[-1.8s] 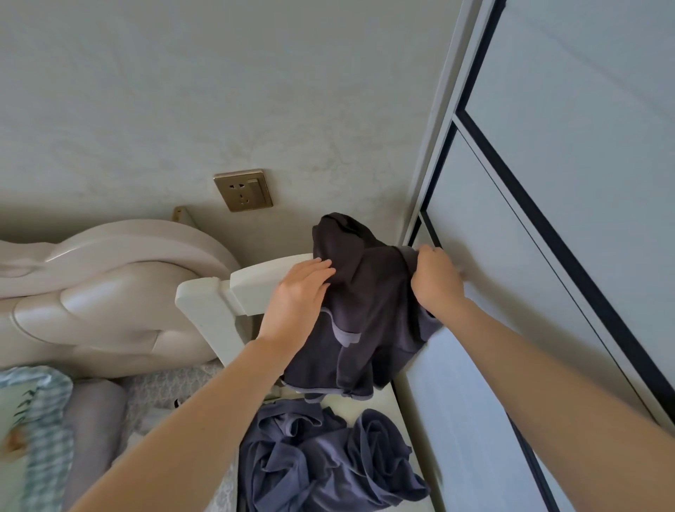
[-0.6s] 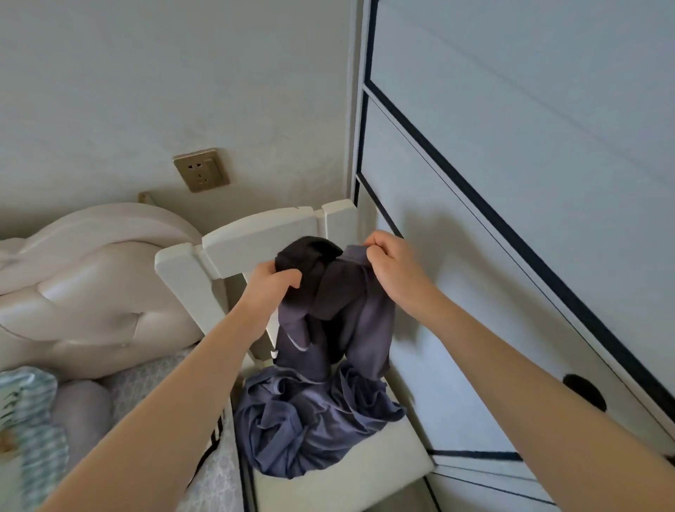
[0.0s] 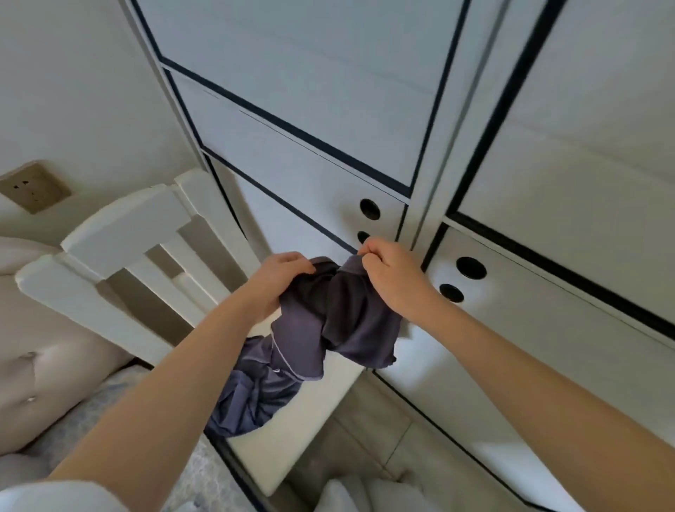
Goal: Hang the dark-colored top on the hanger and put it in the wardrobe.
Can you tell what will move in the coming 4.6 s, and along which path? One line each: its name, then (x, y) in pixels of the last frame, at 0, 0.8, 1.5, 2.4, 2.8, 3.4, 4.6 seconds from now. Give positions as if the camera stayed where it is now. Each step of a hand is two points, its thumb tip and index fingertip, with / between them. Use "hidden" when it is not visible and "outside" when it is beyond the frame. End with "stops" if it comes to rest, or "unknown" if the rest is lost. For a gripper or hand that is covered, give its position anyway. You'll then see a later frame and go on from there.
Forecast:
dark top with gray collar: (335, 315) outside outside hidden hidden hidden hidden
left hand: (313, 275)/(316, 275) outside outside unknown
right hand: (368, 254)/(361, 267) outside outside unknown

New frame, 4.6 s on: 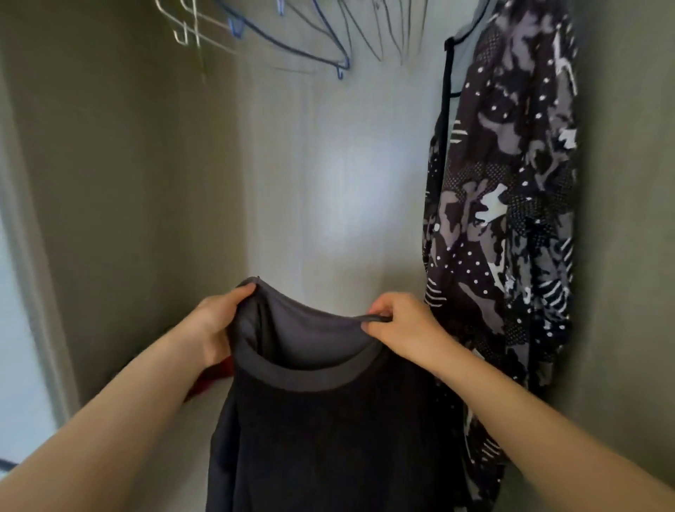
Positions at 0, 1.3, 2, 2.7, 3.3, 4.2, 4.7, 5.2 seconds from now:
dark top with gray collar: (332, 422) (297, 246) (324, 229) (316, 248) (315, 281) outside outside outside
pink wire hanger: (422, 21) (422, 21) outside outside (429, 75) (309, 261) (198, 379) (102, 394)
left hand: (261, 287)/(266, 302) (305, 125)/(303, 140) (327, 114)/(321, 134) (326, 127)/(319, 149) (320, 161)/(300, 177) (173, 286)/(165, 306) (32, 432)/(2, 443) outside
right hand: (363, 321)/(363, 318) outside outside (454, 5)/(446, 12) (408, 124)/(399, 118) (333, 302)/(317, 328) (297, 339)/(286, 367) (245, 329)/(235, 360)

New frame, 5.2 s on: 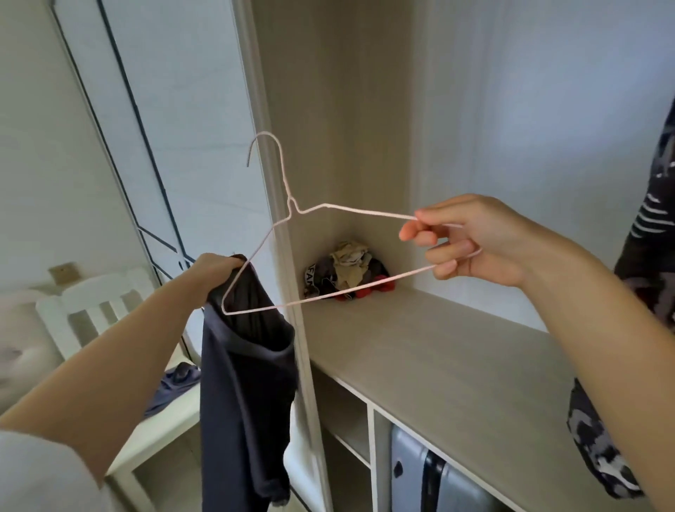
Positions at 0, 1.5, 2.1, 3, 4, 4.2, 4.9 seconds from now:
dark top with gray collar: (248, 396) (209, 319) (222, 331) (243, 338) (300, 307) (325, 301) (420, 251)
pink wire hanger: (316, 248) (274, 209) (239, 219) (234, 198) (291, 154) (316, 138) (420, 59)
left hand: (245, 259)/(235, 275) (228, 175)/(212, 194) (192, 189)/(191, 203) (211, 189)/(211, 204) (224, 172)/(225, 195) (247, 158)/(246, 185) (344, 99)/(339, 129)
right hand: (412, 217)/(403, 240) (349, 263)/(317, 263) (319, 307)/(328, 304) (292, 208)/(312, 242) (379, 187)/(381, 193) (416, 188)/(424, 184) (558, 118)/(534, 144)

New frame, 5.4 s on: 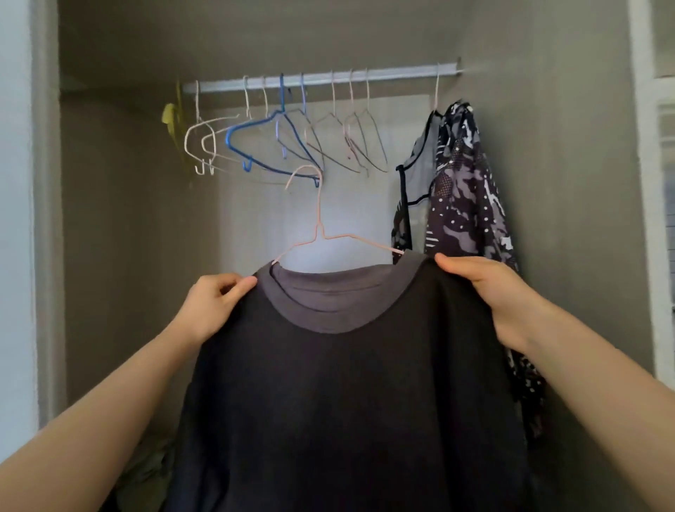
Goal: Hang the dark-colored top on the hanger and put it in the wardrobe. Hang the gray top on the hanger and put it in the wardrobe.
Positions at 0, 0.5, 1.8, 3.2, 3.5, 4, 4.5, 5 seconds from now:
dark top with gray collar: (353, 396) (414, 351) (399, 248) (406, 270) (396, 283) (401, 277) (401, 277) hidden
pink wire hanger: (320, 236) (375, 189) (396, 99) (390, 122) (390, 114) hidden hidden hidden
left hand: (254, 279)/(249, 300) (365, 290)/(359, 253) (395, 198)/(392, 186) (403, 245)/(398, 234) (389, 268)/(384, 257) (329, 348)/(326, 335) outside outside
right hand: (431, 258)/(416, 275) (460, 196)/(439, 205) (410, 95)/(405, 101) (410, 153)/(420, 134) (402, 209)/(410, 182) (345, 330)/(346, 301) outside outside

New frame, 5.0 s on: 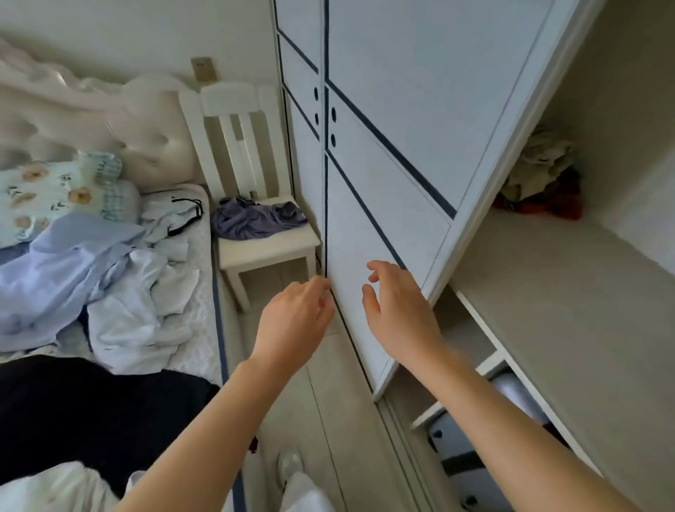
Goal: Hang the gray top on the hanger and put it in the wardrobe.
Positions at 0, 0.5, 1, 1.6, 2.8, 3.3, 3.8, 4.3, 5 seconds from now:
gray-purple top: (256, 219) (256, 219) (256, 219) (256, 219) (246, 207) (252, 175) (247, 150) (265, 159) (309, 186)
left hand: (329, 290)/(328, 283) (235, 232)/(236, 229) (231, 202)/(232, 203) (240, 201)/(239, 204) (222, 200)/(227, 202) (238, 154)/(241, 153) (238, 131)/(240, 136) (266, 151)/(265, 161) (308, 159)/(312, 166)
right hand: (365, 283)/(367, 260) (285, 217)/(289, 212) (282, 186)/(285, 185) (277, 189)/(282, 189) (279, 196)/(281, 197) (270, 168)/(271, 175) (261, 129)/(259, 132) (277, 114)/(272, 113) (315, 132)/(316, 134)

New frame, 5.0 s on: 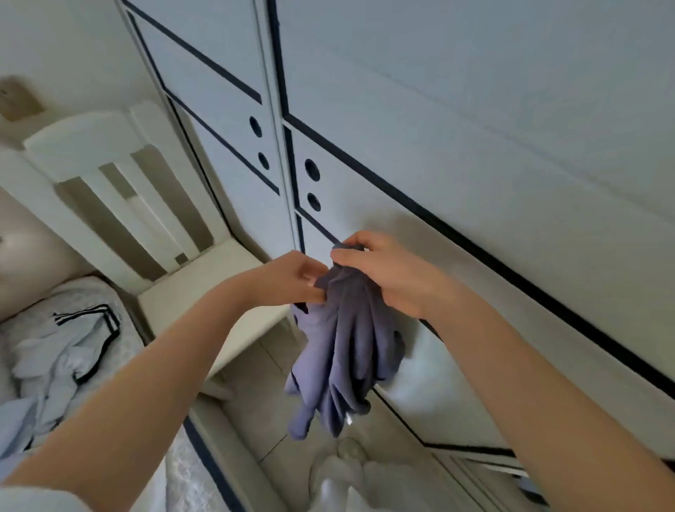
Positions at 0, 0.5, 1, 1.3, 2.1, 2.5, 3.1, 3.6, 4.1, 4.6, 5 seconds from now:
gray-purple top: (343, 343) (447, 417) outside outside outside outside outside hidden hidden hidden hidden
left hand: (326, 301)/(328, 298) (403, 367)/(400, 357) outside outside outside outside unknown
right hand: (328, 255)/(330, 257) (517, 390)/(507, 390) outside outside unknown

